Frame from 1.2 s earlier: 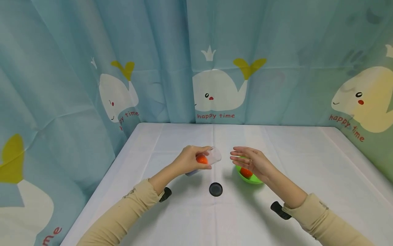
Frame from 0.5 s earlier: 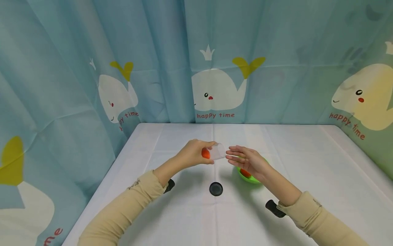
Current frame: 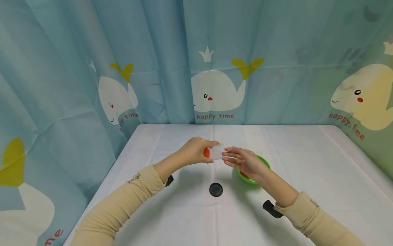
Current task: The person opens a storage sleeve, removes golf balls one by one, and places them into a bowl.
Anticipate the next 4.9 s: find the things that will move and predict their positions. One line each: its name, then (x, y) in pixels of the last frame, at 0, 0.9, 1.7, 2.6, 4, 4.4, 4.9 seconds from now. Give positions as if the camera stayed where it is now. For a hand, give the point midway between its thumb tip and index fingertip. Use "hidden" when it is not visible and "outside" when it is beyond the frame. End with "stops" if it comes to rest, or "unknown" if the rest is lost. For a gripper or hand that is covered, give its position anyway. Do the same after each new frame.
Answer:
clear plastic golf ball tube: (203, 152) (205, 148) (204, 145) (205, 143) (202, 145) (202, 146) (200, 149)
orange golf ball: (205, 152) (207, 150) (208, 147) (214, 148) (226, 150) stops
blue golf ball: hidden hidden (189, 139) hidden (212, 147) (207, 147) hidden

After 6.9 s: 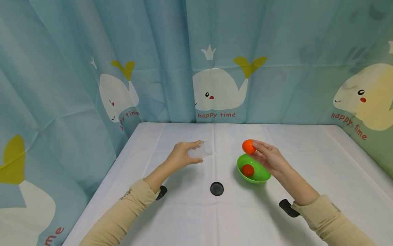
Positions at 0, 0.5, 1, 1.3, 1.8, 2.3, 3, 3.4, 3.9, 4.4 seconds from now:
orange golf ball: (249, 147) (252, 147) (252, 145) (254, 147) (256, 153) (259, 161) (260, 167) (261, 169) stops
right hand: (252, 143) (252, 143) (251, 142) (252, 145) (255, 153) (256, 161) (257, 168) (258, 171) (257, 174) (256, 174)

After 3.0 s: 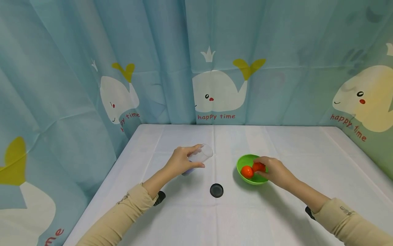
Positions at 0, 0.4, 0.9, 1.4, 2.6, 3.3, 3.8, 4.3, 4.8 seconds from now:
right hand: (256, 170) (257, 173) (257, 175) (256, 176) (255, 166) (250, 159) (250, 157) (245, 157) (241, 154)

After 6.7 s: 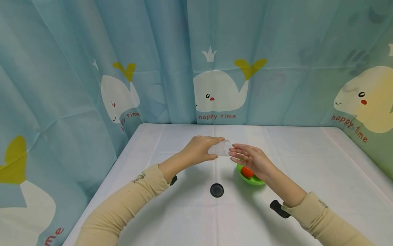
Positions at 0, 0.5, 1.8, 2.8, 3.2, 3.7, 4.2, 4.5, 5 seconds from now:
clear plastic golf ball tube: (210, 148) (209, 146) (210, 143) (207, 141) (206, 140) (205, 140) (203, 143) (199, 144) (196, 147)
blue golf ball: hidden hidden (194, 136) (222, 149) (223, 149) (226, 150) (226, 151) (228, 150) (231, 150)
left hand: (221, 149) (221, 149) (219, 149) (215, 149) (214, 147) (214, 145) (213, 147) (210, 147) (206, 149)
right hand: (235, 146) (232, 149) (230, 149) (227, 149) (227, 149) (226, 147) (226, 148) (226, 148) (232, 148)

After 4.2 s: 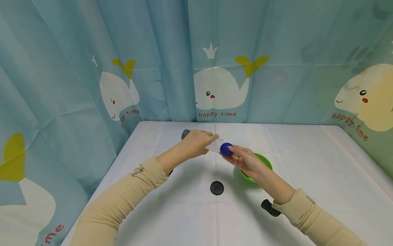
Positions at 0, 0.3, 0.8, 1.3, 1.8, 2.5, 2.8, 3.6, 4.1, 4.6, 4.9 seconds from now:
clear plastic golf ball tube: (203, 141) (200, 142) (196, 145) (198, 148) (199, 151) (199, 157) (200, 159) (198, 160) stops
blue golf ball: (227, 150) (228, 149) (231, 149) (235, 149) (240, 148) (244, 150) (247, 152) (252, 154) (253, 157) stops
left hand: (213, 145) (210, 145) (207, 147) (207, 148) (206, 148) (205, 151) (203, 152) (200, 154) (199, 155) stops
right hand: (226, 147) (227, 146) (232, 146) (236, 146) (240, 146) (244, 148) (246, 150) (249, 155) (251, 158) stops

